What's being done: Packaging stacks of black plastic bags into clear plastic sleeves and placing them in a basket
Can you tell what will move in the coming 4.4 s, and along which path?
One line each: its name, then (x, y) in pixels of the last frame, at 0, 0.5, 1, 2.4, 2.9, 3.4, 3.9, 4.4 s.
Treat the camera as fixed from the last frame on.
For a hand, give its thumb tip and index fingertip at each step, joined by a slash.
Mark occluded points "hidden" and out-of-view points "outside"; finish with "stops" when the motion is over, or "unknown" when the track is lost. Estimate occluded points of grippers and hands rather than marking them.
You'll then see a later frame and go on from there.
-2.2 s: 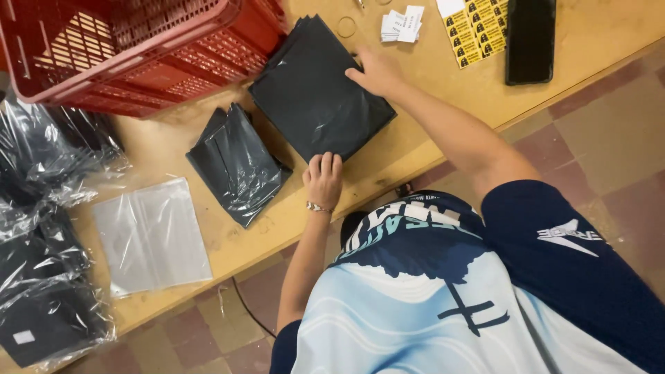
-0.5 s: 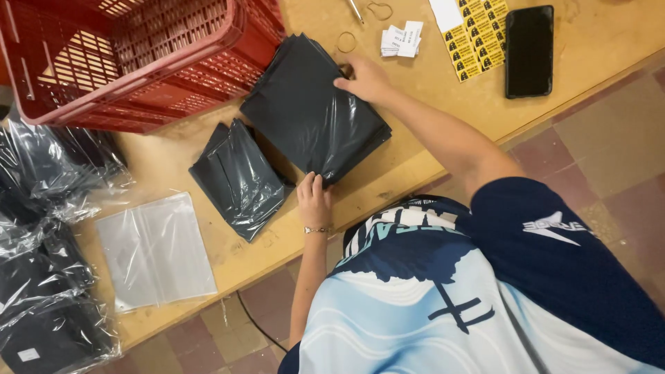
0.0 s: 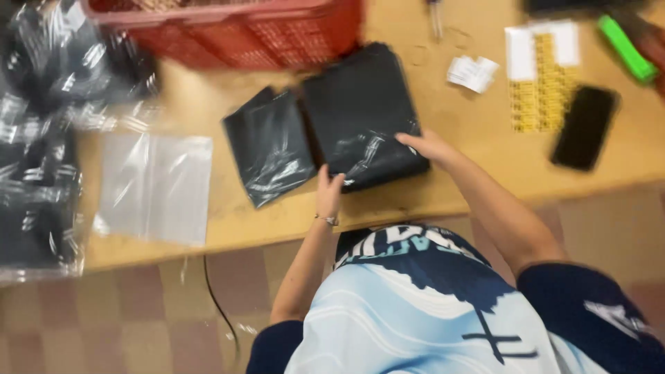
large stack of black plastic bags: (364, 116) (370, 139) stops
small folded bundle of black bags: (269, 145) (275, 143) (265, 145) (259, 166) (223, 190) (249, 172) (260, 180) (268, 178)
left hand: (343, 175)/(326, 166) (255, 161)/(231, 162) (245, 145)/(227, 146) (225, 161)/(219, 154) (177, 245)/(191, 243) (179, 231)/(192, 221) (201, 191)/(193, 178) (208, 171)/(205, 169)
right hand: (382, 136)/(397, 134) (377, 153)/(378, 139) (284, 198)/(275, 172) (284, 170)/(283, 157) (284, 156)/(295, 146) (256, 146)/(267, 132) (262, 145)/(260, 132) (278, 156)/(283, 133)

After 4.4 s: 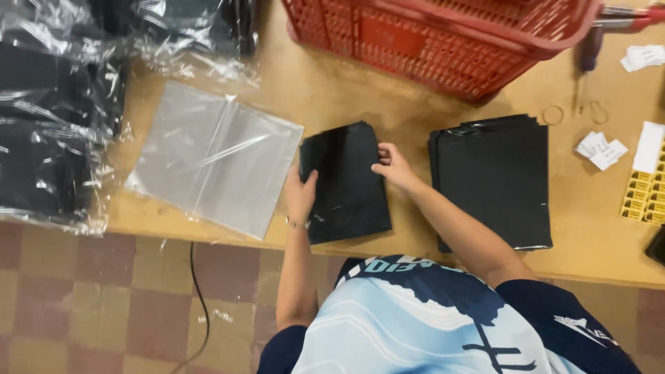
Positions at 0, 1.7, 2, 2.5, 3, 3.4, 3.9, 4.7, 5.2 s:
large stack of black plastic bags: (490, 183) (481, 187) (488, 186) (431, 194) (389, 203) stops
small folded bundle of black bags: (344, 183) outside stops
clear plastic sleeve: (215, 158) (215, 158) (215, 158) (215, 158) (215, 158) (211, 157) (189, 176) (224, 182) (272, 150)
left hand: (315, 168)/(305, 163) (436, 227)/(425, 217) (451, 207)/(431, 207) (401, 215)/(389, 211) (304, 209)/(300, 202) (269, 188)/(266, 186) (268, 200)/(264, 196) (290, 210)/(280, 213) (297, 213)/(293, 214)

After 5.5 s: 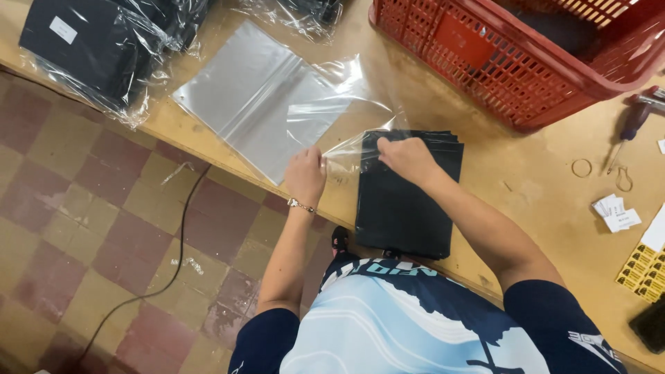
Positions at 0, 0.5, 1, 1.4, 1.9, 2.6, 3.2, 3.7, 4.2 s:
clear plastic sleeve: (341, 112) (377, 100) (415, 103) (411, 66) (408, 81) (418, 86) (419, 96) stops
left hand: (323, 160)/(318, 161) (323, 150)/(319, 148) (355, 131)/(346, 138) (357, 98)/(359, 98) (359, 148)/(360, 144) (374, 139)/(372, 136) (376, 147)/(375, 149) (363, 133)/(362, 147) (374, 149)/(362, 146)
right hand: (382, 157)/(386, 151) (435, 133)/(445, 130) (494, 98)/(504, 105) (498, 102)/(496, 110) (455, 145)/(454, 144) (445, 143)/(441, 141) (449, 154)/(449, 154) (465, 153)/(459, 160) (448, 150)/(463, 151)

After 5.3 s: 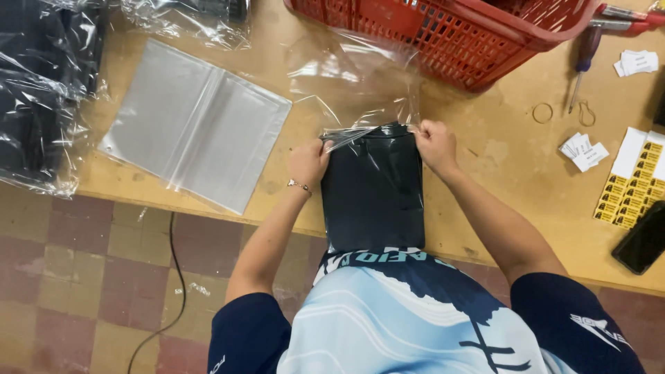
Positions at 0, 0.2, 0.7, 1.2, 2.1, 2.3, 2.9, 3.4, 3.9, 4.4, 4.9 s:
large stack of black plastic bags: (373, 187) (372, 190) (374, 186) (373, 185) (379, 191) (375, 192) (373, 187) (373, 189) (373, 191) (397, 236) (380, 156)
clear plastic sleeve: (356, 88) (356, 87) (356, 84) (361, 99) (367, 105) (367, 107) (364, 106) (365, 120) (369, 170) (390, 187) (384, 150)
left hand: (332, 142)/(320, 154) (339, 141)/(325, 154) (343, 144)/(327, 155) (315, 163)/(315, 164) (334, 158)/(337, 152) (334, 159)/(341, 154) (322, 172)/(320, 170) (324, 207)/(321, 207) (327, 228)/(321, 235) (264, 141)/(262, 171) (340, 215)/(327, 235)
right hand: (409, 128)/(424, 139) (410, 122)/(412, 132) (405, 129)/(427, 136) (427, 141)/(430, 139) (417, 143)/(408, 148) (418, 159)/(414, 170) (423, 152)/(423, 146) (429, 187)/(431, 185) (431, 208)/(435, 209) (522, 97)/(550, 132) (482, 119)/(477, 130)

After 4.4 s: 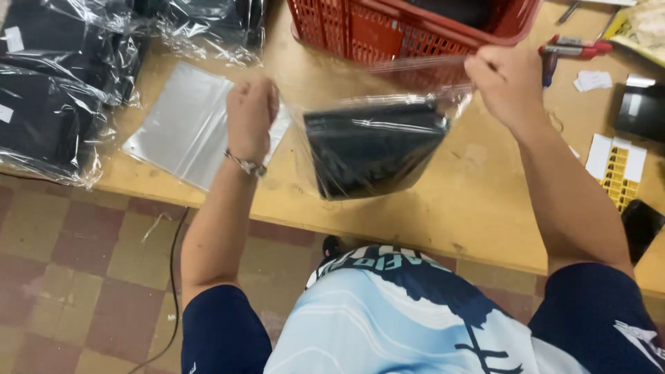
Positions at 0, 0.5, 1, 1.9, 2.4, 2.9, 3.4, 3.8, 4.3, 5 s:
large stack of black plastic bags: (374, 148) (365, 123) (365, 143) (364, 142) (373, 136) (376, 136) (377, 137) (370, 136) (367, 140) (362, 154)
clear plastic sleeve: (372, 130) (372, 124) (374, 156) (374, 152) (384, 146) (385, 146) (386, 148) (380, 147) (379, 152) (370, 170)
small white paper label: hidden hidden (558, 150) (569, 156) (417, 210) (438, 197) (470, 200) (372, 162) (349, 113) (349, 120)
left hand: (271, 85)/(268, 106) (334, 181)/(322, 199) (387, 244)/(376, 247) (393, 223)/(385, 219) (412, 225)/(401, 230) (411, 227)/(400, 232) (411, 228)/(401, 232) (417, 229)/(405, 234) (387, 231)/(386, 227) (346, 182)/(336, 194)
right hand: (474, 59)/(497, 82) (455, 102)/(451, 110) (543, 156)/(543, 150) (577, 159)/(586, 143) (431, 208)/(419, 197) (451, 200)/(440, 183) (483, 204)/(481, 195) (382, 171)/(381, 154) (462, 171)/(462, 165) (382, 146)/(401, 145)

